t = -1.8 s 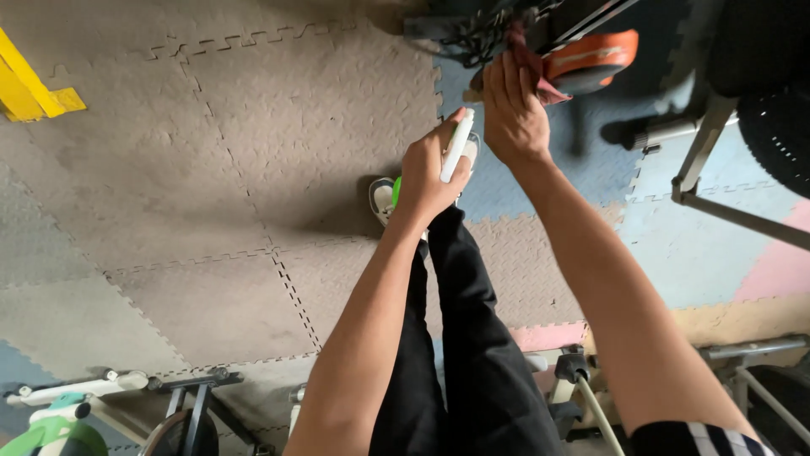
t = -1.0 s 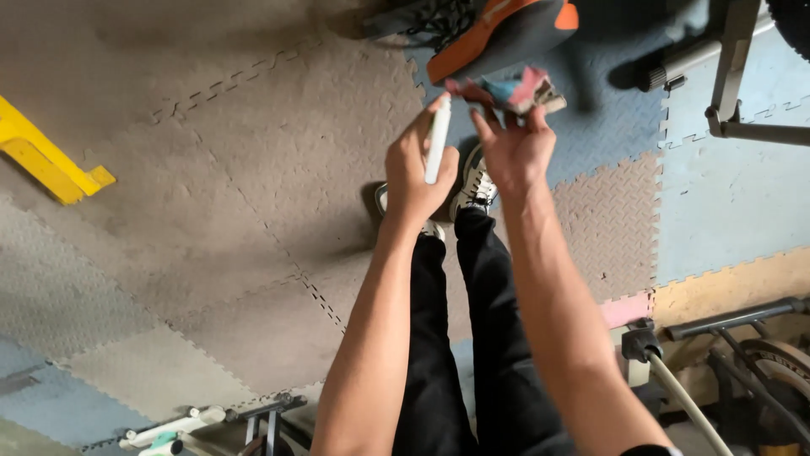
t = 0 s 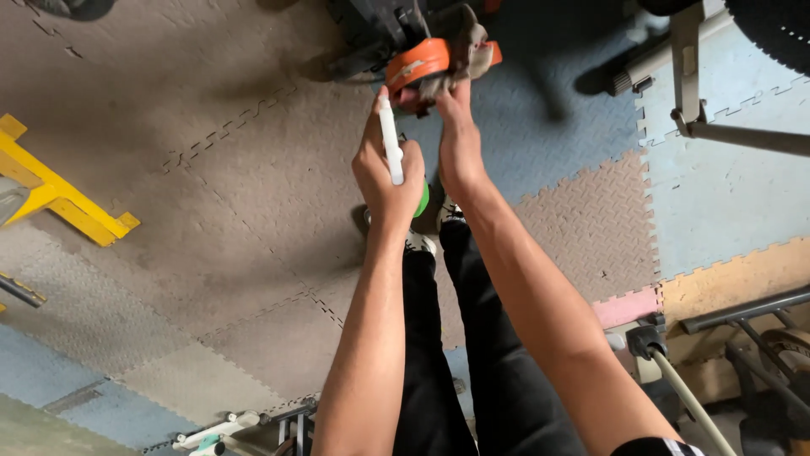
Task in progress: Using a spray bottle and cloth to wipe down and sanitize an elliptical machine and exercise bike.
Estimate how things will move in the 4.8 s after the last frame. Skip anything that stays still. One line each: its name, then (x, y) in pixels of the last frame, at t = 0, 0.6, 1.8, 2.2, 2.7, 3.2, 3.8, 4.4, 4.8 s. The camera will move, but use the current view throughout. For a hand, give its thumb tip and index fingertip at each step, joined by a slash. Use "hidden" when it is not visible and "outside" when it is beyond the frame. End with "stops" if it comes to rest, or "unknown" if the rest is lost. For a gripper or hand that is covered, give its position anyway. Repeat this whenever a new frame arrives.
green spray bottle with white nozzle: (395, 152) (409, 169) (407, 160) (393, 178) (351, 225) (392, 227) hidden outside outside
red and beige cleaning cloth: (458, 66) (474, 92) (428, 28) (414, 12) outside outside outside hidden hidden
left hand: (401, 145)/(379, 87) (416, 166)/(385, 103) (412, 157)/(406, 102) (403, 161)/(379, 85) (355, 203)/(329, 116) (395, 197)/(391, 109) unknown
right hand: (449, 88)/(470, 44) (495, 68)/(469, 76) outside/(414, 33) (414, 20)/(396, 36) outside outside/(427, 6) outside unknown

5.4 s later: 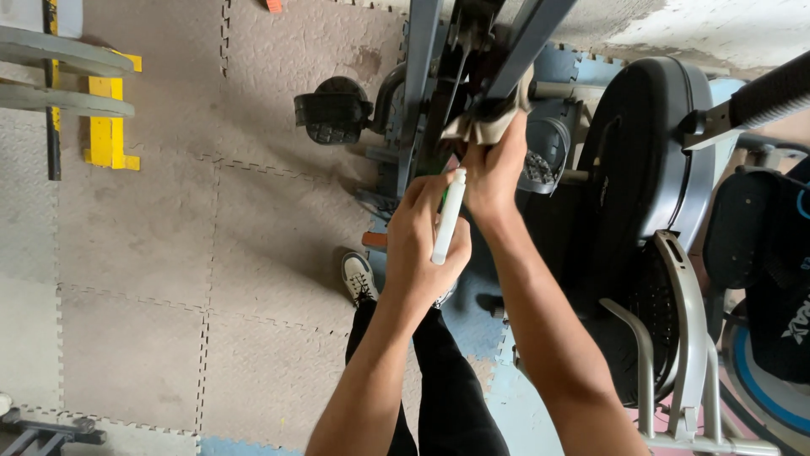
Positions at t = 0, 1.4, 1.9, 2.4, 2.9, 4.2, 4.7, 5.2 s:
green spray bottle with white nozzle: (447, 224) (419, 253) (404, 270) (401, 269) (406, 261) (431, 257) (426, 255) (426, 247)
red and beige cleaning cloth: (487, 120) (445, 195) (434, 195) (435, 185) (412, 198) (419, 215) (421, 214) (420, 193)
left hand: (453, 219)/(453, 171) (423, 250)/(424, 213) (408, 269)/(414, 235) (406, 261)/(412, 235) (409, 248)/(407, 227) (439, 250)/(431, 238) (436, 247)/(431, 243) (433, 237)/(426, 224)
right hand: (481, 134)/(492, 99) (438, 202)/(434, 200) (437, 196)/(429, 211) (436, 187)/(433, 190) (412, 198)/(413, 184) (418, 229)/(405, 213) (418, 232)/(402, 216) (432, 199)/(422, 186)

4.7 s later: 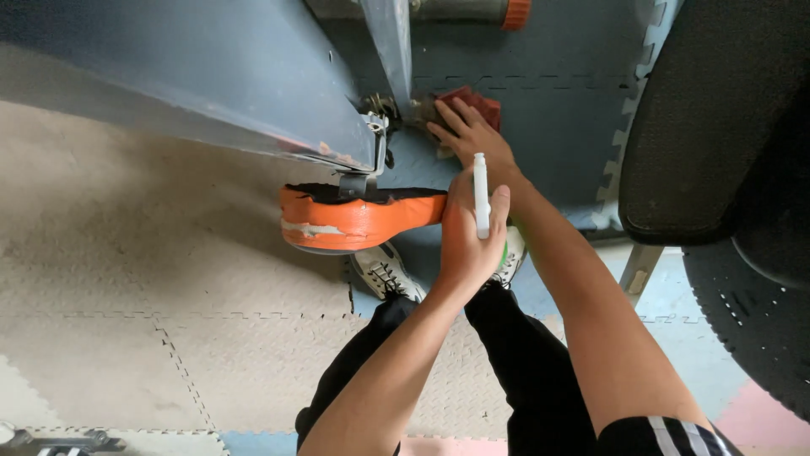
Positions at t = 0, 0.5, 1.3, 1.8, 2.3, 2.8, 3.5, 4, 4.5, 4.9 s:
green spray bottle with white nozzle: (482, 205) (484, 191) (478, 190) (475, 185) (478, 242) (514, 329) hidden hidden hidden hidden
red and beige cleaning cloth: (463, 111) (460, 68) (460, 87) (477, 62) outside outside hidden hidden hidden hidden
left hand: (505, 188)/(493, 178) (501, 169)/(484, 138) (489, 172)/(471, 142) (490, 169)/(477, 128) (495, 211)/(468, 165) (540, 303)/(521, 226) unknown
right hand: (458, 144)/(429, 119) (485, 78)/(464, 50) (471, 87)/(476, 67) (436, 58)/(410, 48) outside outside unknown

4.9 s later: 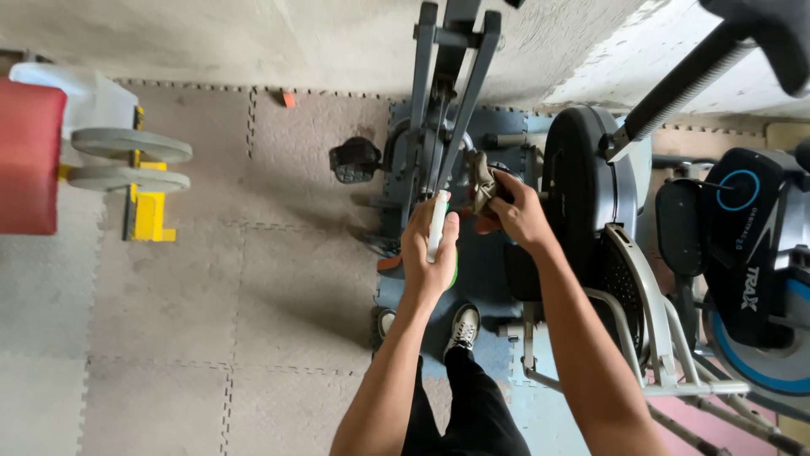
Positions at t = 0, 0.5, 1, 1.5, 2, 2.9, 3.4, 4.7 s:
green spray bottle with white nozzle: (438, 234) (407, 172) (401, 144) (408, 140) (384, 128) (381, 88) (392, 76) (286, 130)
red and beige cleaning cloth: (482, 187) (522, 18) (472, 50) (475, 73) (453, 61) (503, 69) outside outside
grey exercise bike with orange trim: (433, 133) (433, 133) (433, 133) (433, 133) (433, 133) (433, 133) (421, 10) (301, 56)
left hand: (451, 214)/(447, 195) (426, 135)/(424, 111) (418, 112)/(404, 89) (426, 111)/(416, 91) (408, 104)/(404, 84) (401, 76)/(406, 40) (420, 41)/outside (319, 95)/outside
right hand: (491, 199)/(484, 172) (534, 50)/outside (448, 87)/(431, 50) (433, 96)/(437, 56) (457, 64)/(478, 47) (518, 71)/(520, 45) outside (324, 7)/outside

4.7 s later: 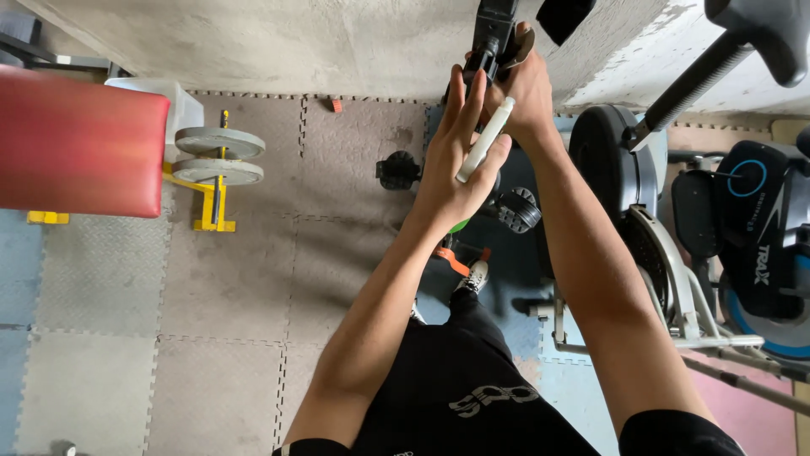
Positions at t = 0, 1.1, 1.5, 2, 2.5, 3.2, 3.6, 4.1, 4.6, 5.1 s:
green spray bottle with white nozzle: (475, 158) (468, 204) (444, 198) (426, 191) (414, 187) (453, 186) (509, 174) (538, 170) (543, 157) (542, 127)
red and beige cleaning cloth: (516, 51) (481, 74) (468, 87) (450, 104) hidden hidden hidden (554, 181) (551, 170) (589, 124)
grey exercise bike with orange trim: (471, 108) (486, 243) (442, 254) (391, 245) (399, 232) (491, 193) (547, 184) (569, 170) (562, 171) (558, 138)
left hand: (504, 137)/(474, 67) (492, 159)/(438, 81) (470, 157)/(421, 68) (454, 157)/(415, 48) (438, 148)/(415, 46) (484, 156)/(484, 40) (549, 142)/(550, 30) (577, 136)/(576, 65) (580, 119)/(583, 34) (576, 92)/outside
right hand: (470, 69)/(484, 53) (448, 91)/(488, 58) (437, 104)/(444, 87) (435, 116)/(459, 74) (416, 135)/(429, 126) (458, 131)/(484, 103) (512, 123)/(545, 91) (541, 131)/(572, 104) (540, 119)/(570, 97) (538, 97)/(569, 61)

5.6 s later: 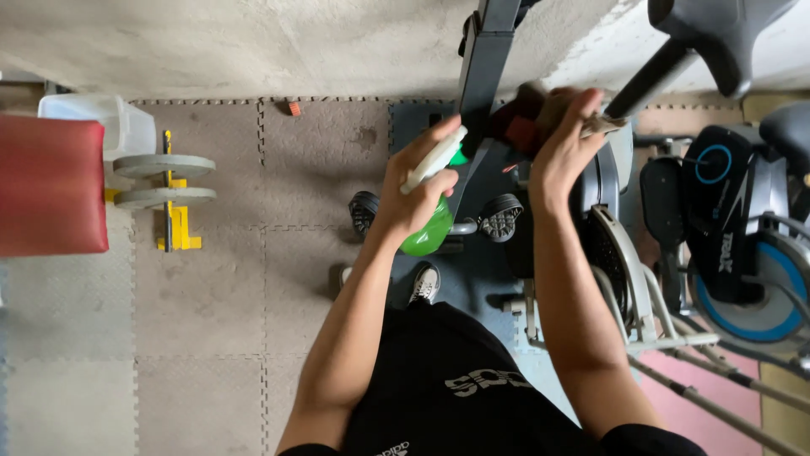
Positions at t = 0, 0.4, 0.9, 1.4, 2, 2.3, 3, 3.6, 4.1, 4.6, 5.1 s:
green spray bottle with white nozzle: (432, 203) (427, 216) (460, 233) (461, 231) (463, 236) (464, 241) (472, 250) (470, 242) (447, 258) (413, 263) (385, 268)
red and beige cleaning cloth: (538, 118) (489, 163) (530, 198) (514, 215) (518, 212) (492, 241) (520, 251) (499, 234) (512, 219) (466, 242) (443, 237)
left hand: (451, 178)/(456, 117) (447, 206)/(457, 186) (474, 229)/(488, 212) (474, 226)/(485, 215) (469, 232)/(479, 216) (473, 236)/(484, 223) (481, 241)/(485, 235) (474, 238)/(487, 221) (457, 256)/(468, 242) (425, 257)/(430, 245) (388, 265)/(392, 251)
right hand: (592, 93)/(555, 105) (476, 160)/(525, 129) (510, 204)/(561, 180) (493, 225)/(512, 211) (507, 215)/(526, 194) (490, 241)/(504, 222) (519, 254)/(537, 235) (489, 240)/(499, 225) (505, 223)/(529, 207) (454, 259)/(452, 234) (417, 244)/(419, 228)

